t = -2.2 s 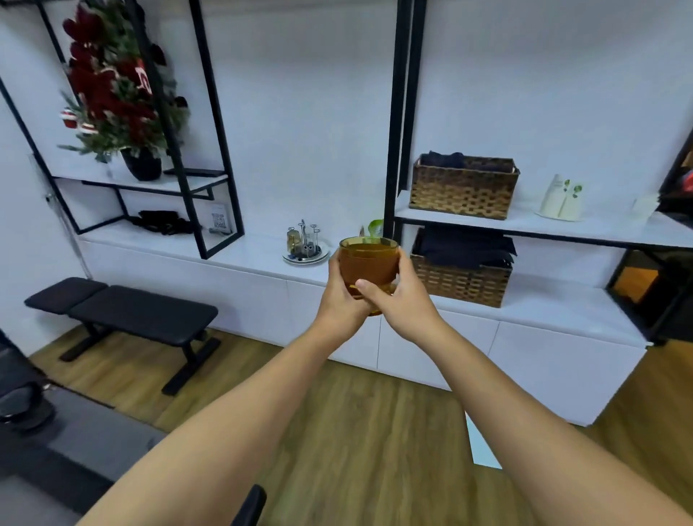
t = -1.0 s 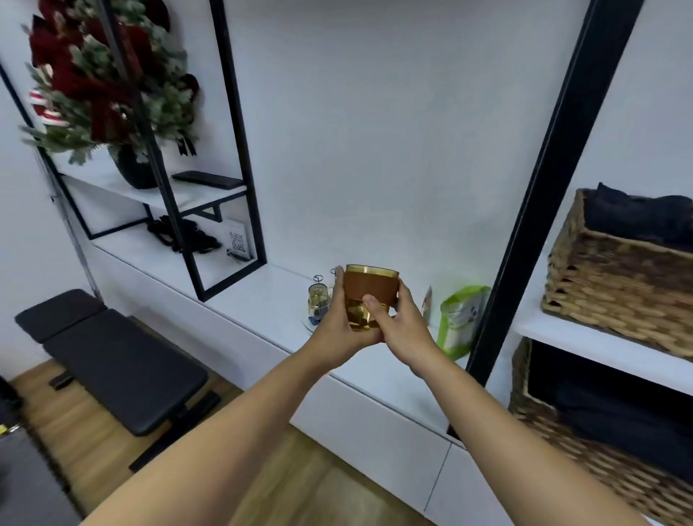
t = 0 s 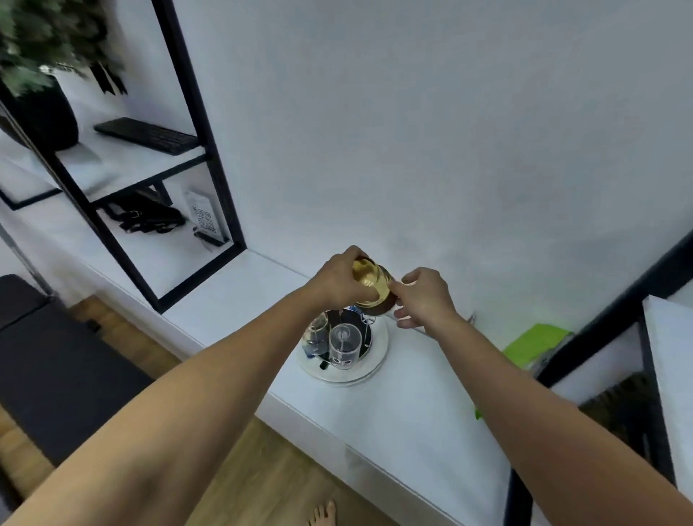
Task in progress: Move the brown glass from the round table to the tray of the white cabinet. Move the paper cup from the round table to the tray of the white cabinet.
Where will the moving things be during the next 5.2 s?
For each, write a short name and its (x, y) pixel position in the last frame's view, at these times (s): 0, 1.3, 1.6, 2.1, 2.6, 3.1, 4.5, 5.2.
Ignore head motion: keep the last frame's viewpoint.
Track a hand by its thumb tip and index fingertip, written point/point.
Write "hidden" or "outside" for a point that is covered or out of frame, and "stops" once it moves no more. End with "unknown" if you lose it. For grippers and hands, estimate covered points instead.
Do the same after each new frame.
brown glass: (374, 286) (371, 299) (372, 305) (376, 317) (373, 320) (366, 309) hidden hidden
left hand: (375, 295)/(367, 261) (378, 325)/(373, 293) (377, 329)/(375, 301) (376, 339)/(375, 308) (376, 329)/(379, 296) (386, 203)/(382, 171) unknown
right hand: (390, 283)/(402, 284) (373, 303)/(375, 304) (374, 312)/(373, 314) (381, 327)/(375, 326) (379, 319)/(379, 319) (399, 191)/(398, 182) unknown

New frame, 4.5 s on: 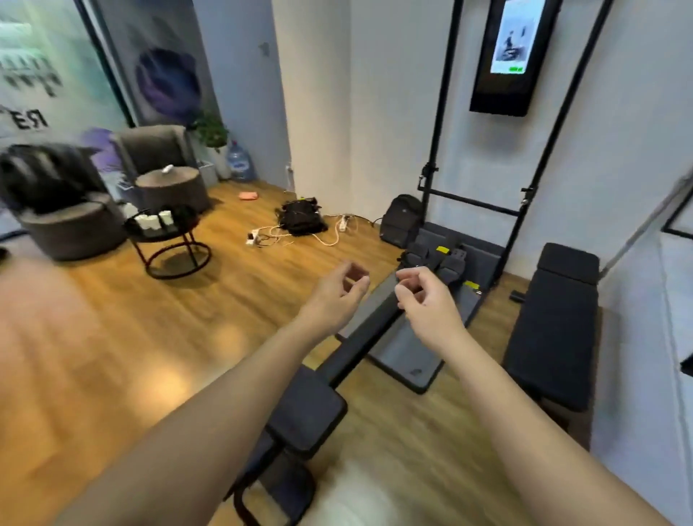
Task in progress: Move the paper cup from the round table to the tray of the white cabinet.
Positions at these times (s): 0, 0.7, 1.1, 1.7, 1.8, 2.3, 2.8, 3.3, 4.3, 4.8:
white paper cup: (142, 222) (142, 222) (142, 222) (142, 222) (142, 222) (142, 222) (142, 222) (142, 222) (138, 159) (148, 94)
left hand: (369, 278)/(370, 277) outside (0, 232)/outside (70, 189)/(69, 184) (77, 185)/(76, 180) (107, 184)/(106, 181) (118, 191)/(115, 187) (133, 219)/(131, 214) (133, 154)/(137, 156) (150, 103)/(149, 92)
right hand: (396, 284)/(394, 277) outside/(1, 281) (21, 222)/(25, 218) (75, 184)/(78, 183) (81, 180)/(84, 178) (110, 176)/(113, 175) (120, 183)/(125, 181) (137, 212)/(144, 207) (135, 155)/(145, 152) (140, 91)/(151, 89)

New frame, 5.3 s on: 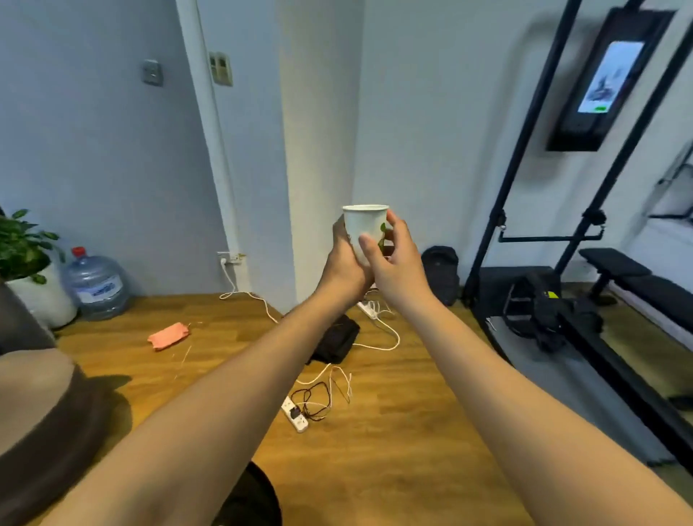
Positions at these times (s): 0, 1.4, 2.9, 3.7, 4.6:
white paper cup: (365, 230) hidden hidden outside outside

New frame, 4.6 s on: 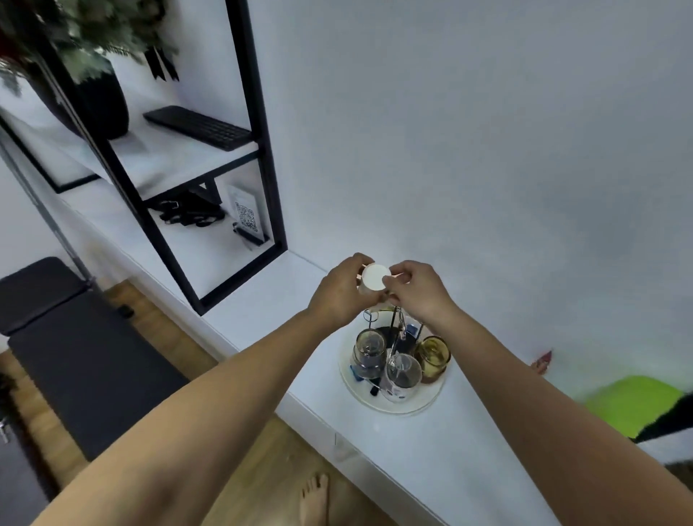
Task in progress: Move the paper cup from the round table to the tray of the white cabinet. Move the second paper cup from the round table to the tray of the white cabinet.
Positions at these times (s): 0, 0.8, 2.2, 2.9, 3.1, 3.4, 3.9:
white paper cup: (375, 279) (363, 301) (365, 313) hidden hidden hidden hidden
left hand: (387, 294)/(374, 269) (356, 312)/(370, 299) (290, 183)/(282, 148) unknown
right hand: (383, 280)/(385, 274) (370, 300)/(370, 298) (311, 157)/(309, 142) unknown

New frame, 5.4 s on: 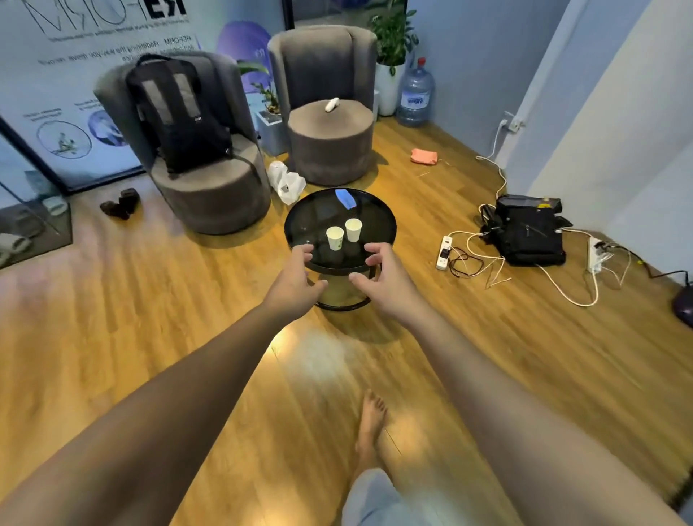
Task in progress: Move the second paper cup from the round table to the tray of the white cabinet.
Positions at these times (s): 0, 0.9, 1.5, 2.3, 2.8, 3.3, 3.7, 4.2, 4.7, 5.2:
white paper cup: (335, 237) (335, 237) (332, 236) (422, 69) outside outside outside hidden hidden hidden
left hand: (327, 280)/(312, 244) (333, 241)/(323, 227) (332, 244)/(330, 235) (424, 73)/(420, 67) outside outside outside unknown
right hand: (351, 271)/(367, 244) (341, 231)/(350, 222) (329, 240)/(337, 230) (411, 61)/(429, 65) outside outside unknown

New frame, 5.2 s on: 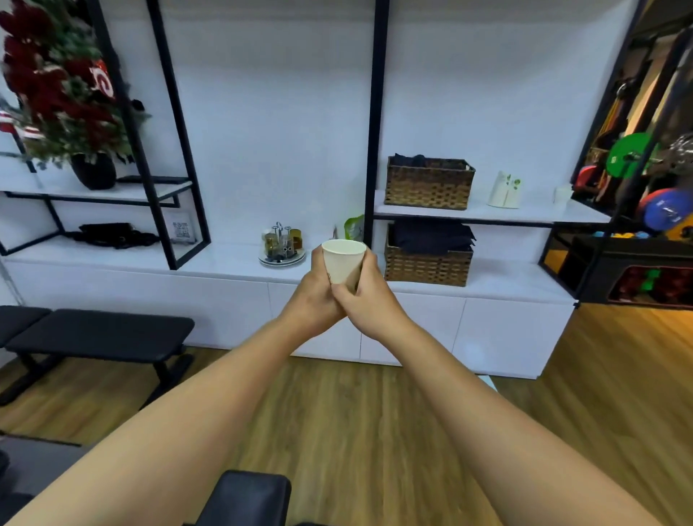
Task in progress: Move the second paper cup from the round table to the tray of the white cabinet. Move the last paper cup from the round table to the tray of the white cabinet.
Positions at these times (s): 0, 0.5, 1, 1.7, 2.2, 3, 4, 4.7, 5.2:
white paper cup: (343, 264) (395, 196) (349, 183) (290, 175) (277, 168) (270, 203) (271, 217) (265, 197) hidden
left hand: (363, 291)/(337, 252) (394, 230)/(371, 209) (346, 216)/(337, 190) (287, 201)/(280, 190) (280, 187)/(274, 180) (275, 215)/(273, 212) (274, 226)/(274, 222) (243, 161)/(240, 157) (210, 178)/(203, 177)
right hand: (336, 283)/(354, 245) (375, 228)/(380, 204) (332, 212)/(334, 197) (291, 193)/(294, 197) (278, 183)/(279, 183) (274, 209)/(275, 213) (275, 218)/(279, 221) (251, 161)/(252, 158) (214, 178)/(210, 175)

